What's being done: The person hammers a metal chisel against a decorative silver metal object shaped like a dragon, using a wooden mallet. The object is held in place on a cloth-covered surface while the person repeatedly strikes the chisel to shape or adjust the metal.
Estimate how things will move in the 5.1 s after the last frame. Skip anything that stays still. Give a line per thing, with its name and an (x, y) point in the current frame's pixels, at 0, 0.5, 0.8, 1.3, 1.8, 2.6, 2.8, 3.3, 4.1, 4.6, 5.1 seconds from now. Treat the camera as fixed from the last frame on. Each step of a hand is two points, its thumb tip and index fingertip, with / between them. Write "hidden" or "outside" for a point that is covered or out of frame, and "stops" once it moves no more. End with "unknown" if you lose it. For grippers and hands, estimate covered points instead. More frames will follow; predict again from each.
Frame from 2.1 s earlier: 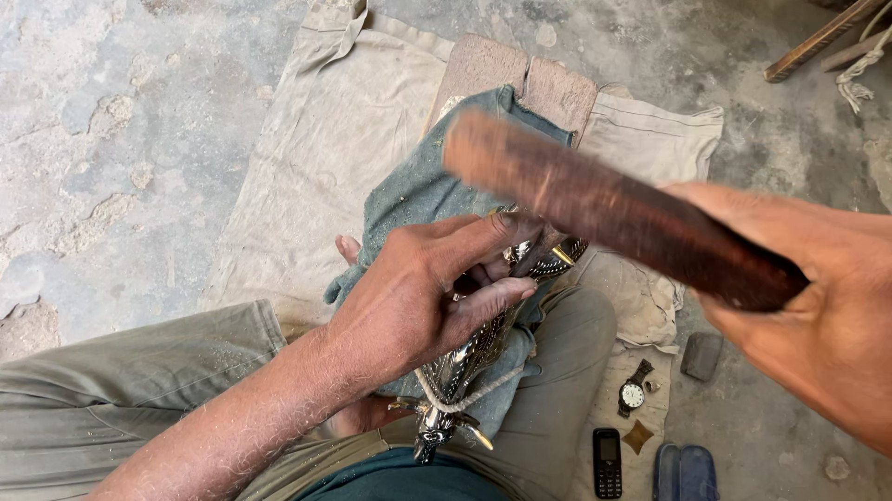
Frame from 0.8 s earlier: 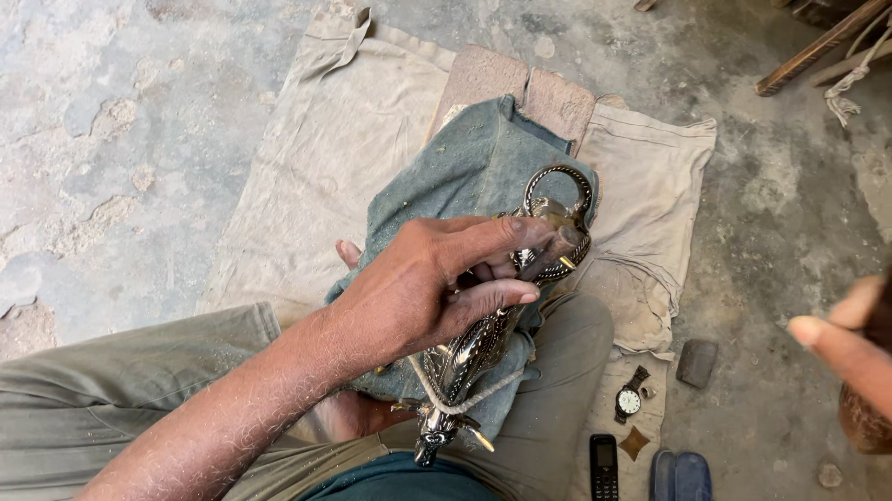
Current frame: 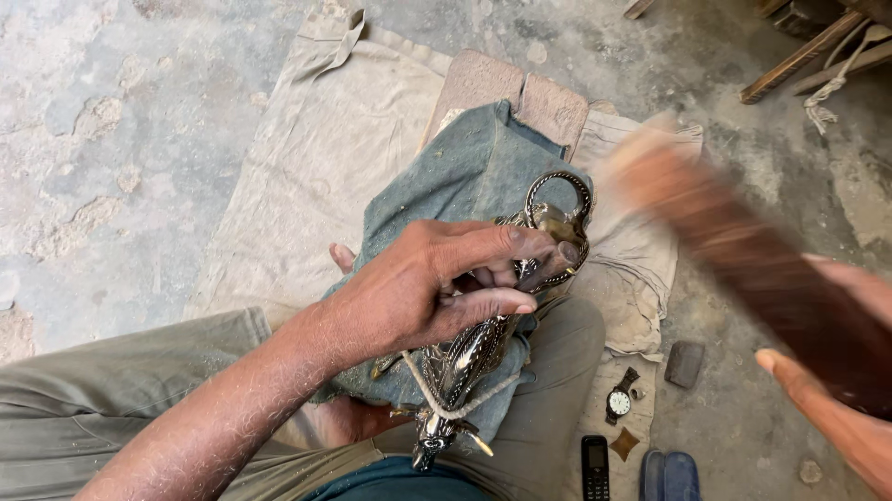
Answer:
dark wooden mallet: (767, 285) (657, 304) (755, 300) (876, 333) outside (724, 210) (664, 228) (683, 205) (667, 208) (734, 185) (836, 249)
metal chisel: (546, 266) (426, 220) (537, 240) (549, 235) (532, 228) (550, 234) (548, 254) (540, 241) (556, 261) (545, 258) (559, 264)
left hand: (526, 311)/(550, 240) (455, 265)/(450, 198) (532, 282)/(537, 215) (545, 277)/(553, 207) (538, 268)/(538, 204) (548, 276)/(558, 202) (551, 280)/(566, 217) (542, 282)/(547, 219) (551, 291)/(565, 242) (537, 294)/(550, 240) (544, 300)/(575, 243)
right hand: (763, 378)/(778, 328) (658, 368)/(688, 314) (694, 386)/(714, 318) (752, 344)/(792, 342) (782, 296)/(826, 283) (759, 272)/(781, 236) (726, 279)/(732, 241) (771, 300)/(767, 253) (712, 289)/(725, 252) (747, 325)/(728, 275) (716, 283)/(758, 238)

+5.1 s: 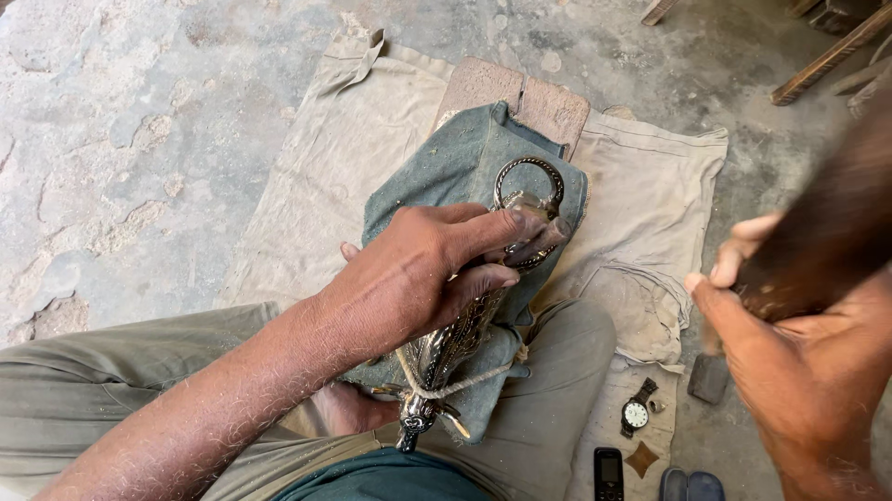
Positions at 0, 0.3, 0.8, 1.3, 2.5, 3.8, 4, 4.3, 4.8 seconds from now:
dark wooden mallet: (825, 230) (808, 191) (841, 224) (582, 361) hidden (756, 327) outside outside outside
metal chisel: (532, 246) (526, 244) (507, 243) (341, 307) hidden (535, 270) (550, 277) (564, 293) (585, 320)
left hand: (518, 282)/(549, 226) (512, 281)/(530, 230) (506, 279)/(510, 230) (357, 340)/(373, 293) (431, 364)/(443, 287) (527, 305)/(577, 243) (529, 310)/(579, 251) (539, 325)/(600, 263) (547, 343)/(634, 311)
right hand: (704, 269)/(744, 222) (695, 271)/(709, 240) (733, 253)/(752, 207) (564, 404)/(594, 348) (465, 365)/(528, 254) (686, 359)/(723, 313) (782, 411)/(831, 375) (881, 469)/outside outside

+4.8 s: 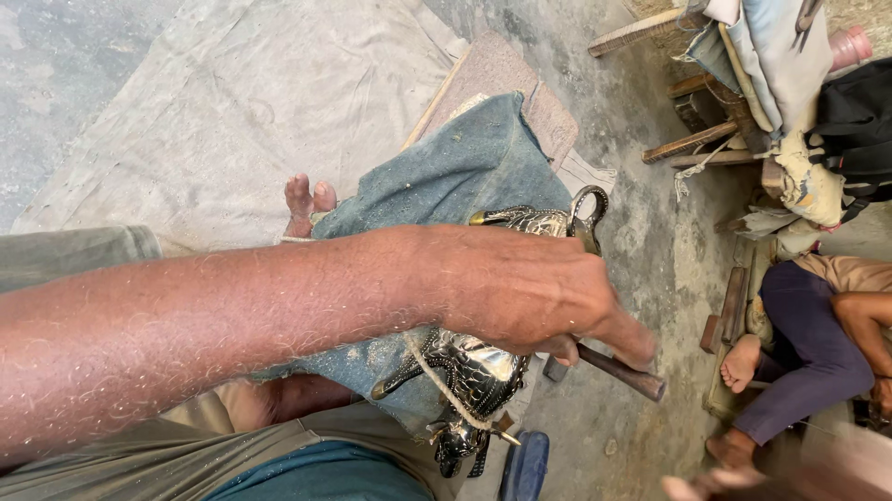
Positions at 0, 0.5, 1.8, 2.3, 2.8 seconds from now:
dark wooden mallet: (822, 480) (712, 479) (720, 341) (771, 400) (698, 399)
metal chisel: (610, 366) (678, 333) (579, 311) (586, 320) (591, 330)
left hand: (571, 379)/(655, 368) (662, 360)/(725, 357) (567, 341)/(614, 291) (565, 347)/(616, 299) (572, 355)/(625, 317)
right hand: (659, 457)/(681, 444) (614, 456)/(641, 440) (690, 373)/(692, 359) (724, 404)/(715, 382) (781, 419)/(739, 397)

